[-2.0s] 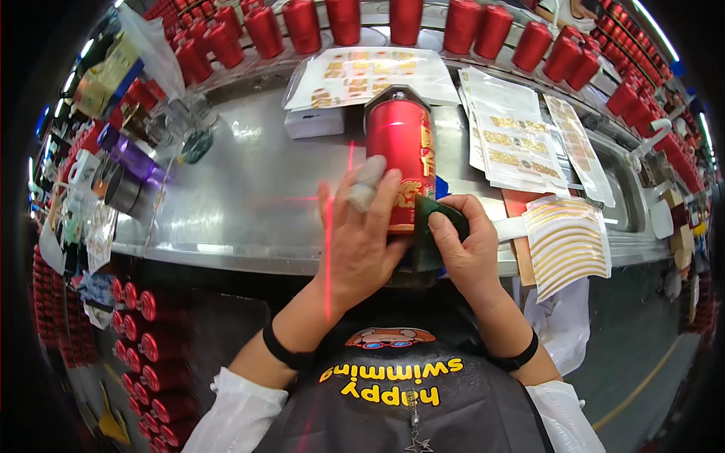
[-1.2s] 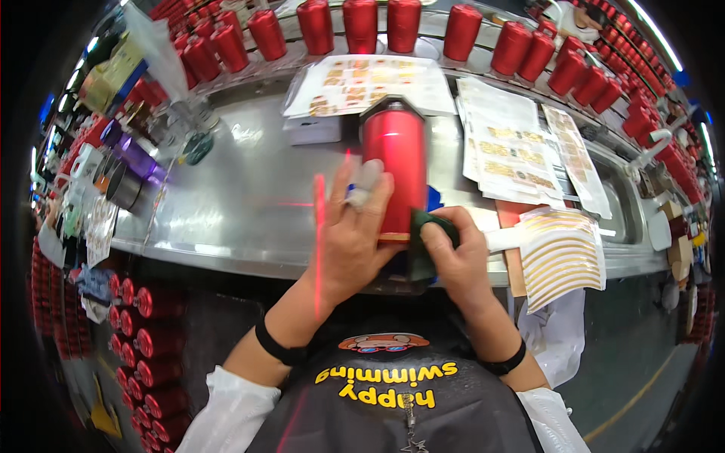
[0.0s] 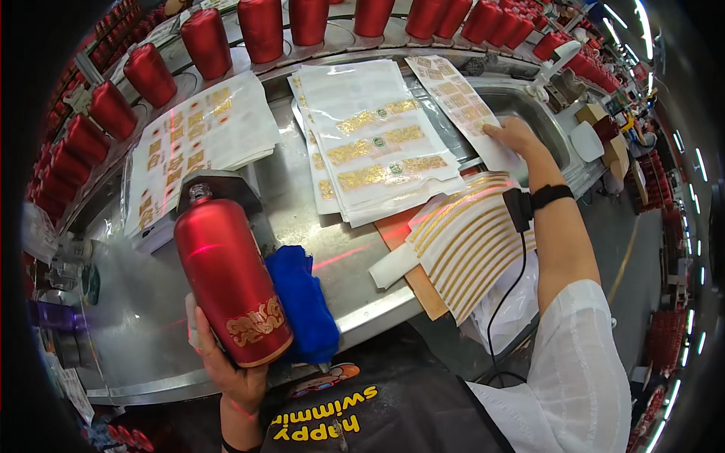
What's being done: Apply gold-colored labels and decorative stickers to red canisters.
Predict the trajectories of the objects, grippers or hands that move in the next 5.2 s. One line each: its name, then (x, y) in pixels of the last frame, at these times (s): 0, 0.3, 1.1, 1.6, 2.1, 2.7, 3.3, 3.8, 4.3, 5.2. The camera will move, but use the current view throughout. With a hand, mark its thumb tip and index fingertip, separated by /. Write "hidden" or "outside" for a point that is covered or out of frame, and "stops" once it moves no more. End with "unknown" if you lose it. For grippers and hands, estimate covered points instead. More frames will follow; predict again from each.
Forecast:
red canister with gold decoration: (231, 279) (230, 280) (229, 281) (229, 281) (228, 282) (191, 355) stops
green scraper card: hidden hidden hidden hidden hidden (520, 71) (499, 205) (444, 262) (432, 230) (402, 285)
clear film sheet of gold decals: (468, 111) (473, 113) (480, 121) (476, 119) (478, 119) (462, 103) (408, 243) (379, 292) (361, 304) (350, 320)
right hand: (490, 131)/(500, 129) (497, 127)/(499, 131) (504, 131)/(508, 141) (482, 103)/(485, 108) (486, 90)/(490, 90) (494, 73)/(493, 75) (471, 196)/(465, 193) (383, 221)/(359, 223) (371, 244)/(378, 240) (356, 234)/(337, 247)

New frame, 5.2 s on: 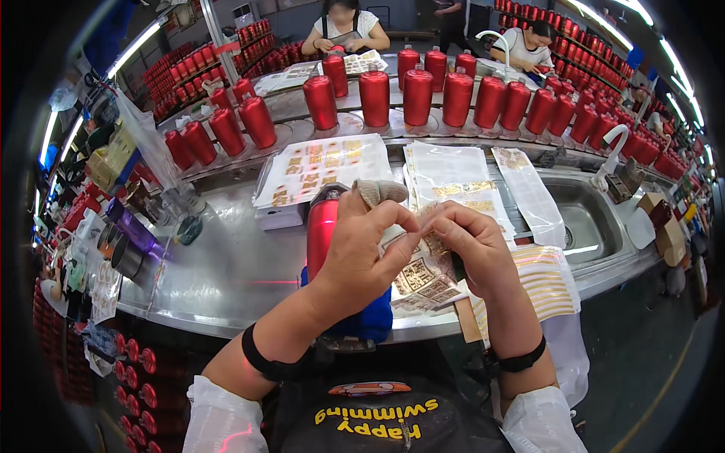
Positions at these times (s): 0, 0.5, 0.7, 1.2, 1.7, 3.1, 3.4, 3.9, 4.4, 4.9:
green scraper card: (458, 265) (449, 273) (446, 275) (436, 280) (432, 281) (458, 279) (479, 260) hidden hidden hidden
clear film sheet of gold decals: (423, 275) (430, 262) (425, 265) (412, 273) (398, 271) (409, 280) (392, 295) (390, 284) (383, 294) (383, 307)
left hand: (416, 241)/(410, 227) (405, 247)/(401, 238) (402, 251)/(400, 242) (388, 252)/(386, 246) (377, 250)/(373, 242) (376, 279)/(374, 273) (368, 268)/(377, 266) (385, 296)/(389, 261) (370, 307)/(370, 253) (377, 313)/(380, 255)
right hand: (439, 225)/(427, 233) (423, 238)/(419, 240) (421, 236)/(414, 244) (417, 232)/(402, 238) (415, 239)/(402, 246) (465, 232)/(450, 230) (459, 249)/(466, 227) (406, 298)/(409, 284) (398, 307)/(396, 294) (400, 309)/(397, 301)

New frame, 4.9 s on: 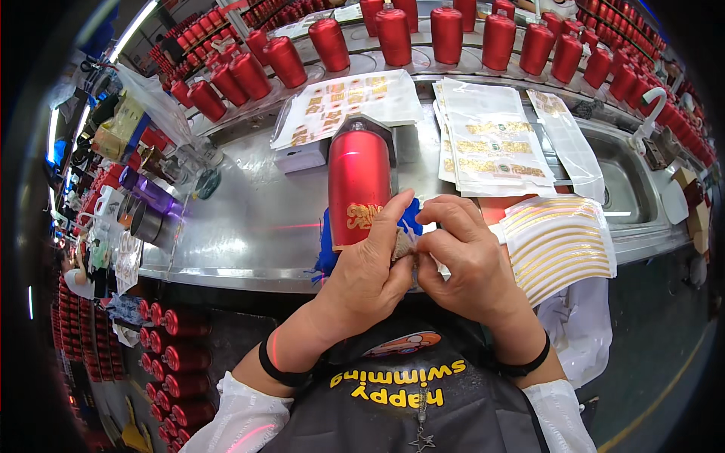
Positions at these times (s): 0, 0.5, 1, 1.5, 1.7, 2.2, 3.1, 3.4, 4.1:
clear film sheet of gold decals: (410, 251) (413, 254) (419, 265) (416, 268) (417, 268) (414, 264) (418, 264) (415, 269) (454, 241)
left hand: (402, 258)/(407, 191) (405, 264)/(405, 186) (394, 271)/(403, 200) (400, 257)/(403, 194) (401, 257)/(405, 193) (401, 253)/(397, 193) (407, 258)/(406, 200) (407, 253)/(402, 196) (413, 261)/(419, 195)
right hand: (429, 254)/(426, 245) (426, 250)/(421, 232) (434, 258)/(433, 245) (432, 261)/(438, 253) (433, 264)/(439, 258) (429, 264)/(433, 253) (442, 249)/(448, 243) (432, 261)/(438, 254) (470, 251)/(474, 245)

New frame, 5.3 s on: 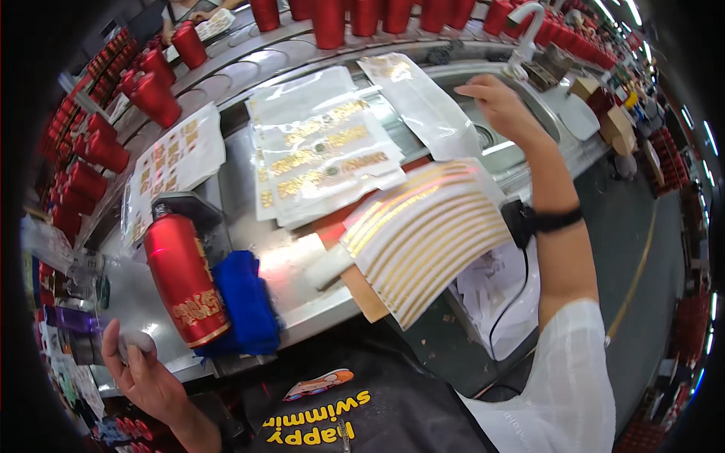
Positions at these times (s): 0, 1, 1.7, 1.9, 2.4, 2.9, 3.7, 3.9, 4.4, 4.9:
gold square character decal: hidden (442, 93) (441, 70) (433, 66) (193, 247) (185, 277) (193, 266) stops
left hand: (129, 348)/(111, 320) (158, 328)/(147, 307) (232, 333)/(174, 292) (232, 330)/(173, 290) (242, 337)/(165, 291) (193, 315)/(153, 254) (187, 262)/(171, 232) (189, 265)/(169, 234) (186, 268)/(169, 237) (172, 263)/(171, 233)
right hand: (480, 99)/(458, 88) (449, 90)/(458, 93) (447, 63)/(452, 61) (444, 59)/(451, 58) (199, 231)/(198, 219) (181, 265)/(180, 253) (205, 287)/(178, 255) (206, 287)/(179, 256) (203, 294)/(178, 259) (200, 292)/(177, 254)

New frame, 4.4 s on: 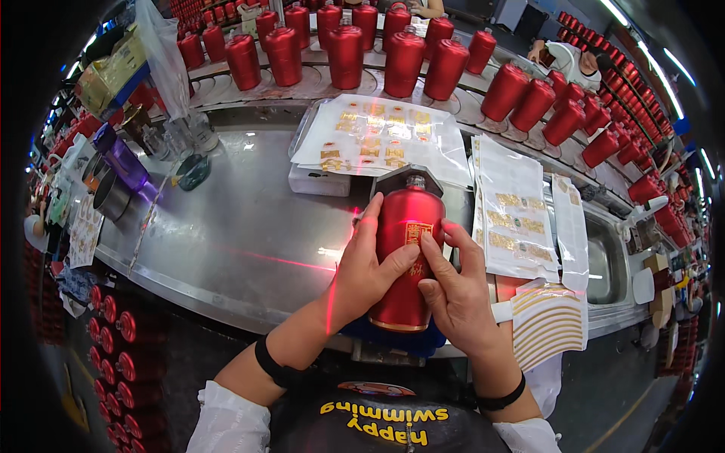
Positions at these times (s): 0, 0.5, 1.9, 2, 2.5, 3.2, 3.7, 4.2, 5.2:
green scraper card: hidden hidden hidden hidden hidden hidden hidden (454, 229) (445, 241)
left hand: (415, 247)/(379, 199) (406, 234)/(380, 196) (411, 226)/(379, 187) (407, 226)/(379, 188) (399, 219)/(381, 193) (381, 210)/(386, 196) (401, 215)/(388, 191) (418, 243)/(376, 180) (395, 323)/(366, 259)
right hand: (418, 280)/(423, 237) (417, 278)/(424, 232) (419, 273)/(436, 222) (419, 275)/(435, 223) (438, 271)/(445, 223) (435, 229)/(447, 200) (422, 220)/(435, 201) (436, 227)/(448, 197) (443, 259)/(450, 246)

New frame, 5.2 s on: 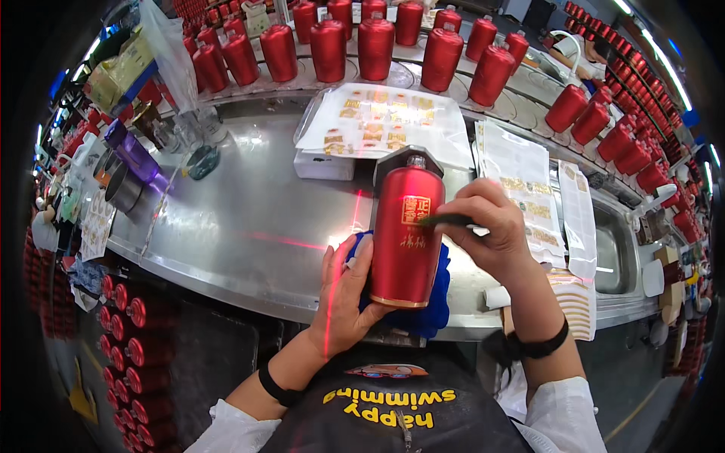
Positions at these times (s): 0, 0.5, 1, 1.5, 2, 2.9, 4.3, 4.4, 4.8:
green scraper card: (446, 221) (464, 164) (475, 262) (484, 279) (475, 275) hidden hidden hidden hidden
gold square character decal: (415, 221) (413, 220) (414, 217) (407, 213) (408, 213) (410, 245) (412, 231) (412, 232) hidden
left hand: (398, 304)/(369, 240) (397, 306)/(370, 240) (406, 245)/(412, 184) (406, 336)/(427, 306) (368, 170)/(385, 178) (417, 149)/(435, 163) (412, 187)/(449, 166) (417, 190)/(456, 171) (419, 205)/(466, 193)
right hand: (444, 238)/(451, 225) (454, 166)/(463, 156) (475, 246)/(476, 241) (484, 267)/(488, 257) (473, 274)/(470, 250) (483, 252)/(468, 225) (422, 311)/(440, 260) (425, 310)/(442, 260) (471, 277)/(484, 239)

